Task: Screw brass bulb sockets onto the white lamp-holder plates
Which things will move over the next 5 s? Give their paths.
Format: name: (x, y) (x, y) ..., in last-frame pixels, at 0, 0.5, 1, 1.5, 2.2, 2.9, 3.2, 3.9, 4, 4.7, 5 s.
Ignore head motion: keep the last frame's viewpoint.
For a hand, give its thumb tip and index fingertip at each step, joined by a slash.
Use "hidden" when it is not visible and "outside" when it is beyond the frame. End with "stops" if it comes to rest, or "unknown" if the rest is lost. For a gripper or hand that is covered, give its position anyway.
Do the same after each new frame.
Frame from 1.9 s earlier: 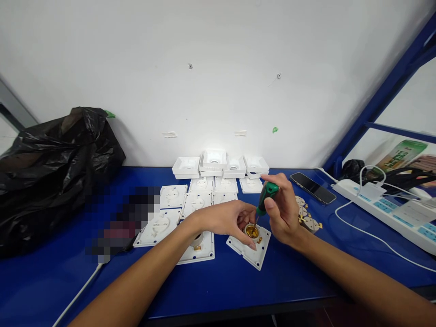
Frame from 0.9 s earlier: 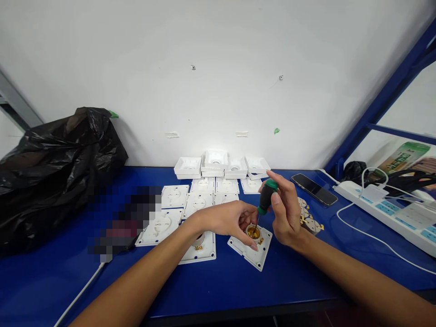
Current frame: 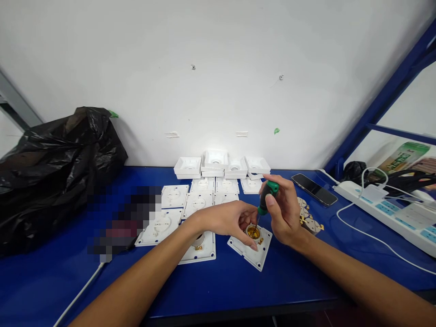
right hand: (266, 198)/(264, 178) (272, 199)/(267, 184) (271, 195)/(263, 176) (266, 198)/(268, 180) (262, 198)/(268, 181) (267, 196)/(264, 176) (261, 199)/(269, 183) (261, 201)/(262, 171) (258, 202)/(261, 179) (269, 196)/(262, 175) (266, 197)/(260, 183)

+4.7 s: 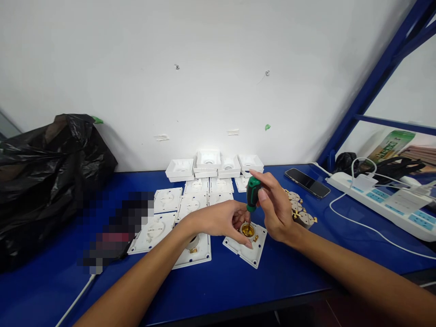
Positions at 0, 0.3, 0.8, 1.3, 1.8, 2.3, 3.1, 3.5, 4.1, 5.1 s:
green and black screwdriver: (252, 194) (253, 197) (258, 196) (261, 196) (256, 199) (255, 199) stops
right hand: (260, 194)/(251, 173) (257, 196)/(250, 182) (253, 193)/(253, 179) (252, 195)/(261, 182) (250, 203)/(251, 185) (254, 201)/(250, 184) (254, 201)/(254, 182) (256, 199)/(255, 181) (255, 198)/(251, 179) (251, 200)/(248, 180)

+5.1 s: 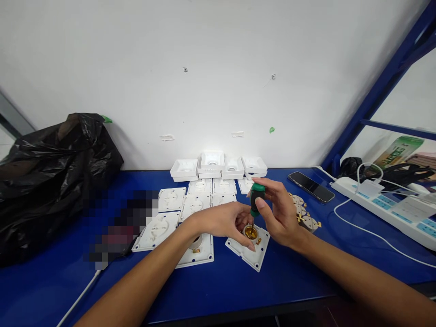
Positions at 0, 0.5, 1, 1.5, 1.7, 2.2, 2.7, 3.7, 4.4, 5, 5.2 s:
green and black screwdriver: (257, 199) (256, 199) (256, 199) (256, 200) (259, 200) (260, 200) (262, 201) (276, 193) (253, 185) (252, 189) (253, 189)
white plate with brass socket: (249, 243) (248, 243) (249, 243) (249, 243) (249, 243) (249, 244) (249, 244) (235, 244) (233, 244) (237, 251) (237, 250)
white plate with brass socket: (196, 248) (196, 248) (196, 248) (196, 248) (196, 248) (196, 248) (196, 248) (196, 248) (214, 244) hidden hidden
left hand: (256, 255)/(242, 228) (256, 255)/(241, 228) (256, 256)/(243, 228) (257, 255)/(244, 228) (255, 255)/(243, 229) (256, 257)/(245, 229) (257, 257)/(244, 229) (229, 251)/(241, 236) (237, 252)/(235, 232) (238, 258)/(236, 235) (237, 258)/(234, 233)
right hand: (255, 202)/(253, 182) (258, 204)/(255, 179) (261, 201)/(254, 180) (254, 205)/(254, 184) (259, 202)/(258, 183) (262, 199)/(262, 185) (264, 199)/(263, 186) (288, 181)/(283, 173) (257, 185)/(259, 175) (255, 185)/(250, 179) (256, 184)/(251, 179)

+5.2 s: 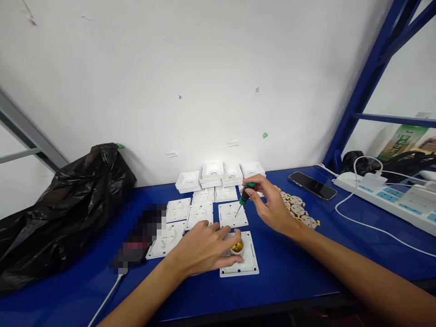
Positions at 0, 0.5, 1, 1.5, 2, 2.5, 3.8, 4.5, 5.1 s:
green and black screwdriver: (246, 194) (249, 195) (257, 191) (266, 182) (262, 184) (264, 182) (256, 186) (252, 190) (242, 192)
white plate with brass socket: (238, 253) (238, 251) (231, 197) (260, 203) (254, 209) stops
white plate with brass socket: hidden hidden (200, 206) (233, 207) (229, 211) (227, 212) (227, 212) (227, 212) (212, 215)
empty white lamp-holder plate: (233, 214) (242, 221) (256, 243) stops
empty white lamp-holder plate: (200, 215) (200, 215) (200, 215) (200, 215) (200, 215) (200, 218) (209, 242) (219, 249) (215, 247)
left hand: (239, 260)/(236, 237) (239, 257)/(232, 236) (233, 198)/(222, 190) (264, 205)/(254, 196) (257, 211)/(250, 203) (212, 195)/(209, 198) (219, 221)/(209, 231) (230, 238)/(224, 239) (217, 206)/(213, 206)
right hand: (248, 190)/(243, 185) (251, 189)/(242, 185) (259, 175)/(252, 174) (270, 167)/(265, 165) (267, 169)/(261, 168) (270, 170)/(265, 167) (256, 181)/(249, 176) (253, 182)/(248, 178) (245, 187)/(242, 184)

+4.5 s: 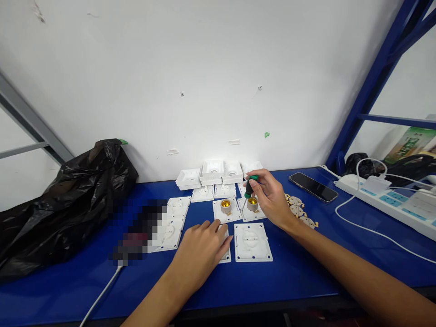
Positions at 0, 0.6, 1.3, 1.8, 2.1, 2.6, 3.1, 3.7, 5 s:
green and black screwdriver: (249, 189) (239, 191) (249, 188) (245, 192) (244, 191) (252, 184) (270, 175) (281, 165) (273, 174)
white plate with brass socket: (253, 209) (253, 209) (237, 211) (236, 211) (236, 211) (236, 211) (236, 211) (233, 210) hidden
white plate with brass socket: (227, 210) (211, 212) (205, 210) stops
round brass bulb socket: hidden hidden hidden hidden hidden hidden hidden (286, 212) (265, 217)
left hand: (227, 236)/(221, 237) (215, 204)/(212, 203) (241, 209)/(236, 206) (239, 208)/(235, 208) (239, 209)/(236, 207) (239, 208)/(234, 207) (252, 219)/(250, 210) (289, 226)/(286, 214) (260, 223)/(259, 216)
right hand: (251, 181)/(246, 177) (243, 186)/(240, 183) (251, 179)/(249, 175) (243, 188)/(240, 177) (242, 193)/(237, 179) (249, 183)/(248, 169) (265, 171)/(265, 160) (278, 162)/(278, 153) (269, 171)/(271, 161)

